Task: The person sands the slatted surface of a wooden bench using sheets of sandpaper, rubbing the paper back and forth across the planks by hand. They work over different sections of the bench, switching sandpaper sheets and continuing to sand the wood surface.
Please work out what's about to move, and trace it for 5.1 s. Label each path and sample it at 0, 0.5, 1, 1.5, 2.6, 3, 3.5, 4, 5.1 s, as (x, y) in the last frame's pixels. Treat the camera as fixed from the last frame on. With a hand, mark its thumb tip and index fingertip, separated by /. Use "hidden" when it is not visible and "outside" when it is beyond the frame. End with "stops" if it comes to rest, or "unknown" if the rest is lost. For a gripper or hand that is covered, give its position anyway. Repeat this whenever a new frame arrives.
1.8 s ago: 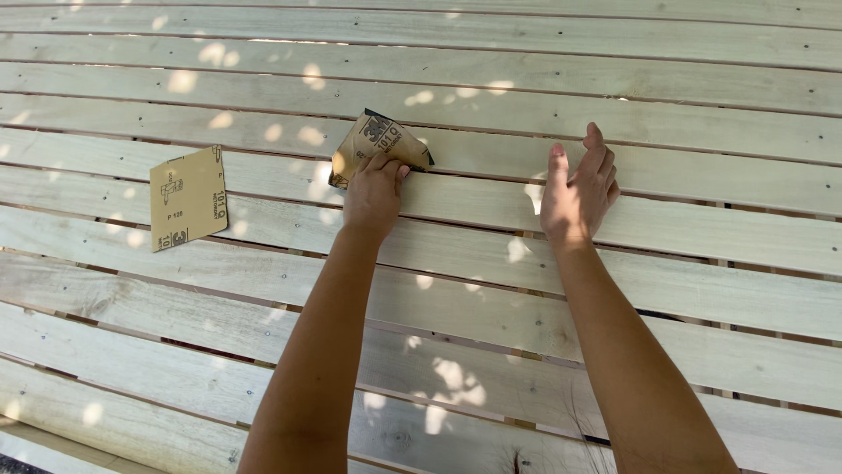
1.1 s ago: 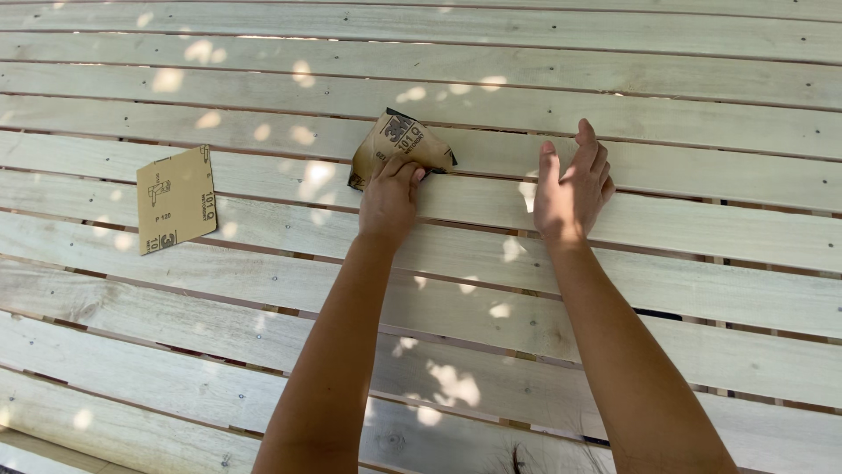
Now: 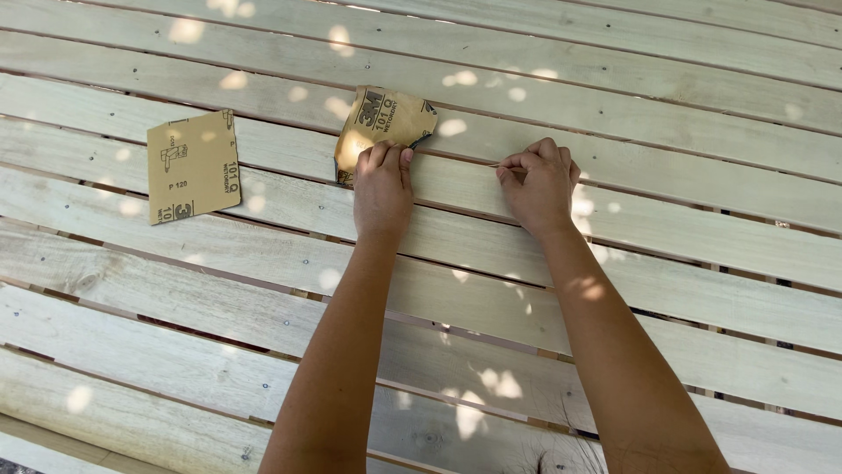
worn, creased tan sandpaper sheet: (382, 130) (391, 129) (394, 130) (406, 134) (504, 144) (524, 148) (532, 150) (329, 117) (400, 91)
left hand: (411, 151)/(405, 152) (422, 152)/(414, 151) (427, 153)/(419, 153) (438, 159)/(432, 158) (509, 173)/(500, 171) (544, 176)/(530, 178) (550, 180)/(540, 182) (349, 136)/(346, 141) (440, 87)/(424, 61)
right hand: (498, 173)/(501, 174) (511, 166)/(512, 165) (499, 167)/(507, 179) (501, 167)/(508, 176) (592, 202)/(628, 189) (572, 199)/(611, 185) (588, 185)/(622, 179) (586, 184)/(614, 181) (561, 192)/(589, 183)

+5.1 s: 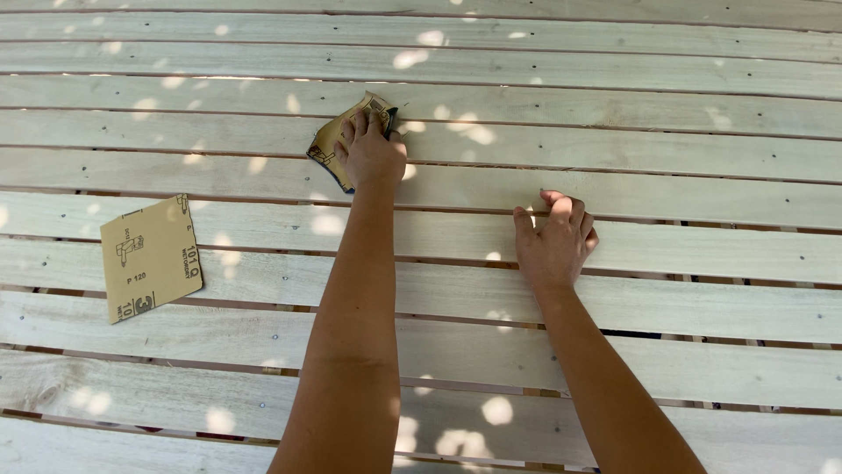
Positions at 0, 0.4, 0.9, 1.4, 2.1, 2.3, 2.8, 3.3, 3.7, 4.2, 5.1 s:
worn, creased tan sandpaper sheet: (353, 140) (401, 206) (416, 232) (408, 217) (347, 149) (354, 153) (338, 149) (418, 159) (275, 151) (370, 149) (363, 153)
left hand: (390, 131)/(372, 109) (439, 223)/(436, 193) (459, 244)/(455, 200) (442, 218)/(436, 181) (389, 170)/(384, 158) (383, 182)/(386, 168) (356, 186)/(369, 161) (446, 185)/(457, 165) (316, 177)/(322, 152) (390, 179)/(402, 161) (396, 179)/(401, 157)
right hand: (519, 212)/(543, 201) (512, 219)/(538, 202) (502, 218)/(533, 198) (491, 209)/(521, 183) (489, 208)/(517, 183) (487, 208)/(517, 183) (494, 204)/(523, 178) (493, 203)/(523, 180) (500, 201)/(530, 175) (504, 199)/(533, 175) (556, 202)/(593, 176)

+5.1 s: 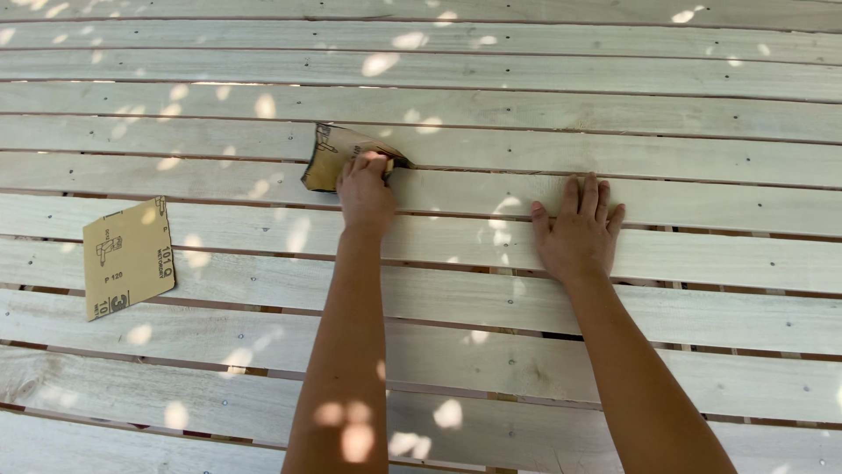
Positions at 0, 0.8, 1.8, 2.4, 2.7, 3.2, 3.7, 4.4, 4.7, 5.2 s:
worn, creased tan sandpaper sheet: (350, 157) (478, 151) (451, 147) (405, 152) (473, 150) (426, 158) (429, 147) (448, 152) (401, 147) (469, 148)
left hand: (383, 183)/(388, 161) (493, 190)/(503, 173) (481, 179)/(483, 163) (449, 175)/(442, 162) (494, 181)/(509, 158) (454, 169)/(457, 160) (461, 168)/(464, 156) (479, 188)/(477, 166) (438, 161)/(436, 156) (491, 179)/(500, 159)
right hand: (541, 206)/(579, 180) (526, 192)/(549, 170) (532, 189)/(558, 169) (547, 185)/(567, 167) (553, 182)/(571, 165) (550, 180)/(569, 163) (551, 182)/(571, 166) (545, 181)/(563, 166) (549, 182)/(568, 165) (568, 180)/(579, 162)

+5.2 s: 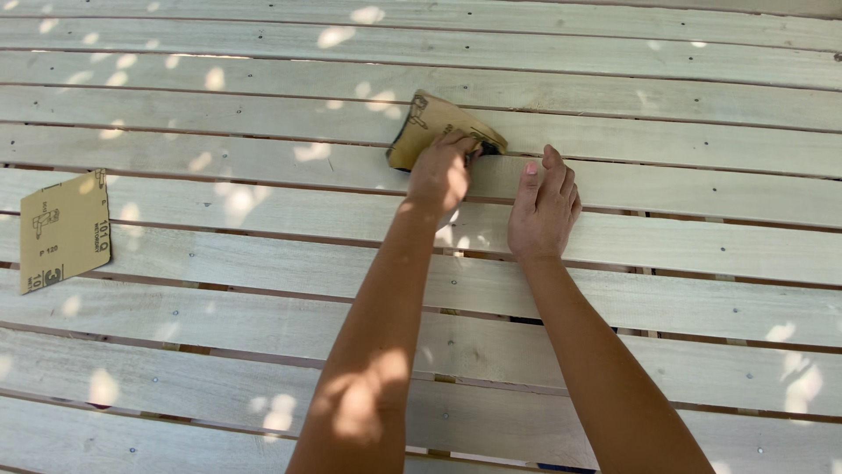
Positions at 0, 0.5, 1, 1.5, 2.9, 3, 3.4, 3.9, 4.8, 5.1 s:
worn, creased tan sandpaper sheet: (441, 132) (488, 136) (275, 155) (369, 125) (403, 129) (407, 126) (377, 159) (366, 178) (411, 129) (311, 191)
left hand: (462, 164)/(472, 144) (514, 170)/(523, 150) (318, 177)/(312, 136) (428, 128)/(417, 91) (448, 151)/(449, 118) (459, 135)/(455, 98) (421, 188)/(432, 153) (411, 208)/(427, 177) (457, 146)/(463, 114) (361, 207)/(367, 174)
right hand: (533, 164)/(549, 147) (525, 168)/(548, 153) (501, 180)/(535, 155) (443, 195)/(475, 167) (433, 194)/(467, 169) (433, 194)/(467, 170) (436, 192)/(462, 167) (442, 192)/(467, 165) stops

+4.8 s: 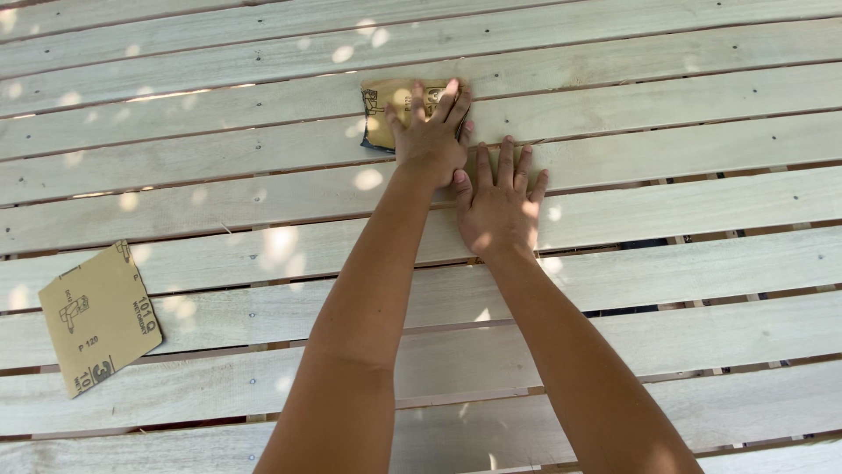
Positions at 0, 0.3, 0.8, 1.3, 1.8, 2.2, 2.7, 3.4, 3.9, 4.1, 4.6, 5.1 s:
worn, creased tan sandpaper sheet: (414, 116) (326, 202) (318, 213) (295, 139) (287, 103) (290, 132) (294, 158) (329, 138) (348, 94) (355, 127) (356, 84) (358, 116)
left hand: (467, 125)/(465, 90) (381, 208)/(379, 172) (372, 214)/(368, 178) (351, 137)/(332, 102) (341, 100)/(329, 69) (342, 125)/(331, 95) (343, 164)/(336, 132) (340, 196)/(313, 152) (298, 157)/(278, 126) (297, 150)/(281, 118) (300, 144)/(284, 115) (302, 145)/(286, 118)
right hand: (460, 173)/(485, 143) (460, 175)/(485, 143) (467, 167)/(493, 135) (410, 157)/(442, 115) (398, 146)/(424, 106) (393, 146)/(420, 107) (388, 144)/(415, 104) (368, 183)/(359, 160) (313, 123)/(317, 89) (310, 152)/(314, 107) (303, 104)/(308, 68) (308, 143)/(315, 98)

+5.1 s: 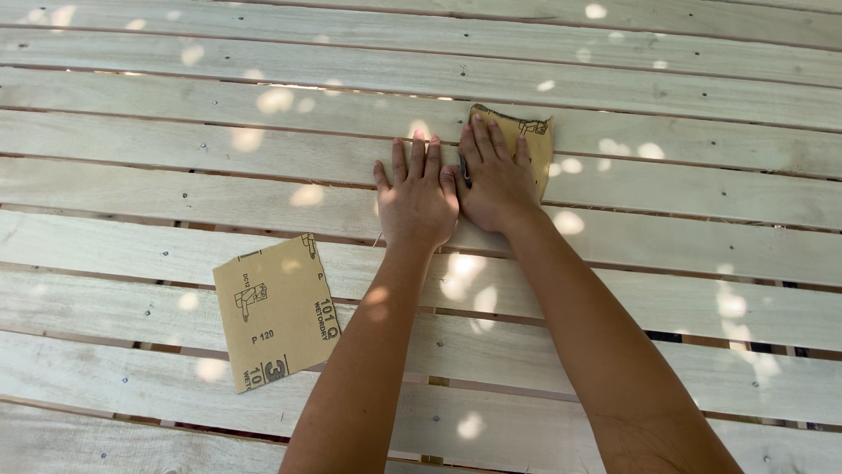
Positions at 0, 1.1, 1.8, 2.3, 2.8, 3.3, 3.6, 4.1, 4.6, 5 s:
worn, creased tan sandpaper sheet: (508, 153) (507, 220) (512, 229) (515, 186) (530, 123) (551, 170) (557, 159) (591, 148) (630, 239) (636, 151)
left hand: (448, 170)/(433, 138) (447, 171)/(433, 138) (446, 175)/(432, 141) (442, 175)/(427, 143) (444, 171)/(424, 136) (473, 182)/(453, 145) (463, 174)/(441, 138) (526, 185)/(504, 147) (524, 179)/(505, 141) (520, 173)/(490, 134)
right hand: (452, 168)/(466, 124) (454, 244)/(464, 190) (458, 251)/(467, 202) (459, 209)/(471, 163) (477, 138)/(487, 99) (497, 188)/(501, 145) (508, 180)/(509, 137) (540, 162)/(551, 122) (579, 260)/(581, 215) (580, 162)/(590, 123)

